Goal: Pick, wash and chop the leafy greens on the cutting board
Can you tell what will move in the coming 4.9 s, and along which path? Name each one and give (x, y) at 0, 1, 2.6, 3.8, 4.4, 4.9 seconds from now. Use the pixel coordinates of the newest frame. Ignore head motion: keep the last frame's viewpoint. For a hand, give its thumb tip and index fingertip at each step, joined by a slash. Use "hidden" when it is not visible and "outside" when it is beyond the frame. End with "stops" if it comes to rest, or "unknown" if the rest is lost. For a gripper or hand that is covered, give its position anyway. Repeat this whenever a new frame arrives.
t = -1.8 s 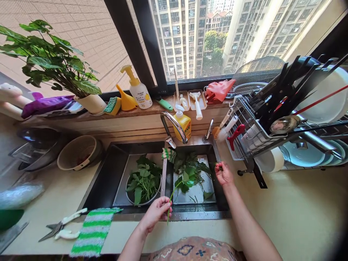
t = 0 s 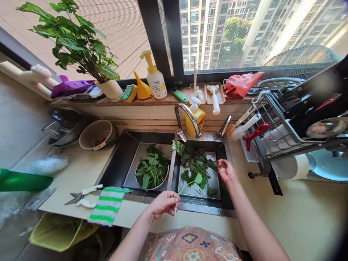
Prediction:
long green stem with leaf: (182, 188) (167, 168) (153, 164) hidden hidden hidden
small green leaf: (212, 191) (212, 191) hidden (207, 185) (191, 172) (190, 174)
left hand: (182, 199)/(180, 200) (183, 181)/(182, 181) (158, 171)/(157, 169) (165, 168)/(166, 166) (192, 176)/(189, 179) (190, 180)/(190, 183)
right hand: (222, 158)/(225, 161) (188, 199)/(187, 198) unknown

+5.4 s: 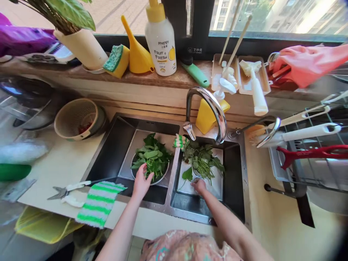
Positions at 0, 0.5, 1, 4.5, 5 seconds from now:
branched sprig of leafy greens: hidden hidden hidden (205, 157) (216, 164)
left hand: (154, 172)/(148, 165) (180, 177)/(181, 175) (184, 201)/(187, 198) (194, 182)/(198, 172) (210, 186)/(211, 183)

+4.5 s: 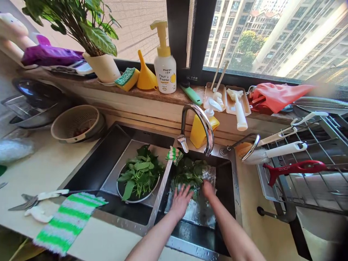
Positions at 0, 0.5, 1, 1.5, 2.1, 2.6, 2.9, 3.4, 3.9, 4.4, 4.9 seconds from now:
branched sprig of leafy greens: (198, 174) (208, 181) (186, 195) (193, 195) (191, 191) (192, 190) (192, 190) (193, 189) (189, 195) (189, 193) (186, 194)
left hand: (184, 201)/(189, 189) (200, 205)/(201, 203) (190, 208)/(192, 205) (193, 210)/(190, 211) (196, 201)/(195, 201) (194, 206)/(194, 198) (196, 205)/(193, 202) (192, 205)/(191, 203) (191, 204)/(188, 207) (192, 206)/(190, 206) (191, 214)/(191, 213)
right hand: (205, 182)/(203, 179) (207, 195)/(205, 193) (199, 224)/(198, 219) (210, 220)/(207, 221) (198, 210)/(197, 211) (206, 202)/(206, 202) (194, 207)/(195, 209) (198, 201)/(197, 201) (194, 214)/(195, 218) (193, 212)/(195, 220) (189, 208)/(190, 216)

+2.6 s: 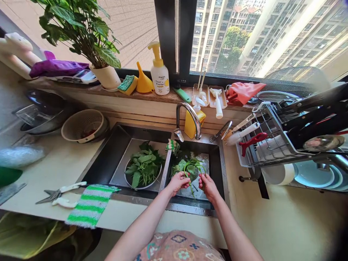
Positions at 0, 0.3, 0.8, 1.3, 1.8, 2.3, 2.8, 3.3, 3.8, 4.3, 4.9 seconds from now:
branched sprig of leafy greens: (189, 169) (189, 169) (189, 168) (187, 173) (187, 172) (185, 173) (185, 175) (194, 172) (188, 172) (188, 170) (199, 162)
left hand: (191, 178)/(191, 176) (193, 179)/(191, 178) (189, 179)/(189, 179) (189, 178)/(187, 182) (189, 179)/(188, 181) (189, 186)/(189, 186) (189, 180)/(186, 182) (190, 178)/(188, 181) (189, 183)/(189, 182) (184, 187)/(183, 189) (172, 185)/(172, 188)
right hand: (200, 175)/(200, 177) (191, 180)/(192, 183) (194, 176)/(194, 177) (191, 186)/(193, 189) (191, 185)/(193, 190) (188, 184)/(189, 189) (189, 183)/(190, 187) (189, 187)/(190, 188) (188, 185)/(189, 190) (198, 175)/(197, 179) (199, 170)/(197, 172)

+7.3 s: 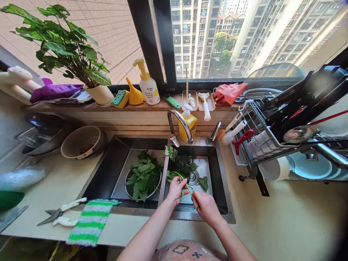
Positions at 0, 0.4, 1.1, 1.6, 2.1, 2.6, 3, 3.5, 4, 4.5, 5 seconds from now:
branched sprig of leafy greens: (182, 179) (186, 175) (180, 182) (180, 179) (185, 184) (178, 183) (180, 180) (183, 185) (178, 192) (173, 183) (177, 178)
left hand: (189, 178)/(183, 181) (191, 184)/(187, 185) (186, 187)/(183, 190) (187, 177)/(184, 182) (191, 187)/(189, 189) (183, 186)/(180, 188) (184, 180)/(182, 183) (188, 187)/(187, 191) (179, 199)/(177, 202) (176, 186)/(174, 188) (188, 183)/(186, 185)
right hand: (195, 198)/(193, 201) (193, 193)/(192, 196) (218, 155)/(217, 154) (195, 194)/(194, 197) (194, 183)/(195, 184) (211, 162)/(211, 162) (191, 197)/(191, 199) (186, 202)/(187, 206) (202, 162)/(206, 165) (202, 164)/(202, 166) (187, 193)/(190, 196)

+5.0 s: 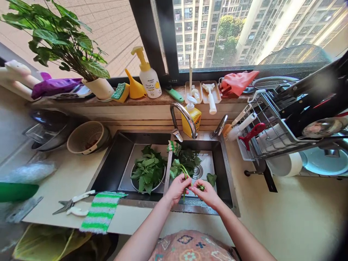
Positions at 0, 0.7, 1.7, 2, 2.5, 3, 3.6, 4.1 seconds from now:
branched sprig of leafy greens: (181, 173) (145, 167) hidden hidden hidden hidden hidden hidden
green leaf with thick stalk: hidden hidden (125, 166) (163, 170) (193, 172) (191, 172) (191, 175) (193, 187)
left hand: (193, 178)/(190, 180) (144, 173)/(145, 175) (130, 169)/(134, 167) (162, 166)/(162, 164) (196, 176)/(192, 165) (195, 176)/(189, 164) (197, 182)/(195, 174) (192, 209)/(194, 197)
right hand: (191, 188)/(195, 191) (196, 186)/(199, 191) (195, 185)/(198, 191) (188, 188)/(189, 189) (200, 189)/(200, 191) (203, 190)/(200, 190) (203, 193)/(201, 195) (217, 144)/(219, 148)

